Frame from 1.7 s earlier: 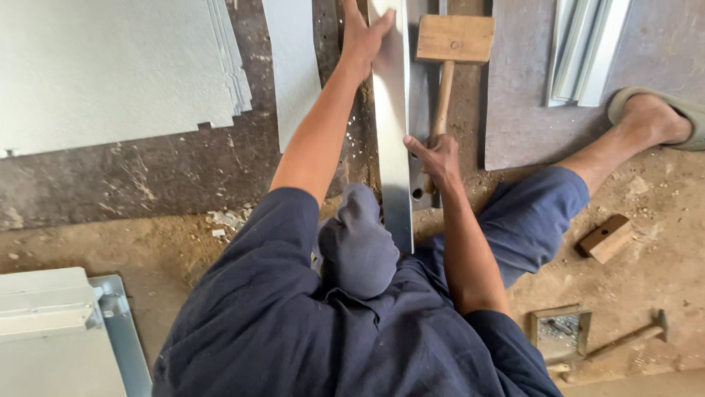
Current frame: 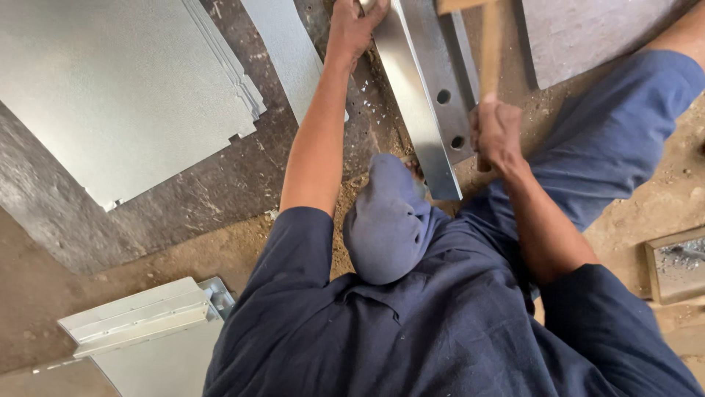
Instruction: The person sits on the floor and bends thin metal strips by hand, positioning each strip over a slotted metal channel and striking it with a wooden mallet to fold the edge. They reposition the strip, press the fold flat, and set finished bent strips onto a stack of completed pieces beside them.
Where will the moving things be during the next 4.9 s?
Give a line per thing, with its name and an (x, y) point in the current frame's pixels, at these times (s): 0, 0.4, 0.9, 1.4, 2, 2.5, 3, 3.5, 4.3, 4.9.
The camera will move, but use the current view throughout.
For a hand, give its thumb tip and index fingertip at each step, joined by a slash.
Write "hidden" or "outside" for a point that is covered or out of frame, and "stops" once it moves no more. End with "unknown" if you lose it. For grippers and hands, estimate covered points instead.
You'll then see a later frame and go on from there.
wooden mallet: (490, 39) (522, 10) outside outside (538, 39) stops
shiny folded metal strip: (405, 72) (403, 69) (399, 62) (395, 57) (382, 39) outside outside outside outside hidden
left hand: outside outside (387, 0)/outside outside outside (465, 33)/(465, 10) (458, 65)/(460, 47) (461, 65)/(462, 47) (361, 150)/(377, 128) (378, 175)/(376, 132)
right hand: (486, 98)/(477, 122) (496, 48)/(479, 73) (465, 12)/(458, 48) outside/(444, 26) (474, 155)/(492, 117) (488, 147)/(533, 113) outside (545, 93)/(559, 83) (524, 99)/(531, 94) (526, 99)/(536, 90)

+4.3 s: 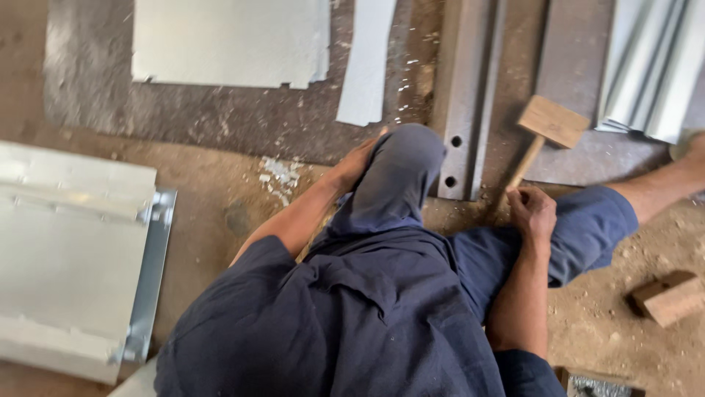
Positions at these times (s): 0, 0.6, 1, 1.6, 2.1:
flat tapered metal strip: (371, 39) (371, 39) (371, 39) (371, 91) (437, 114)
left hand: (383, 132)/(400, 134) (381, 167)/(396, 140) (403, 134)/(403, 127) (377, 86)/(363, 81) (432, 92)/(433, 96)
right hand: (511, 188)/(516, 192) (511, 195)/(520, 196) (519, 213)/(527, 217) (507, 184)/(506, 189) (453, 134)/(452, 136)

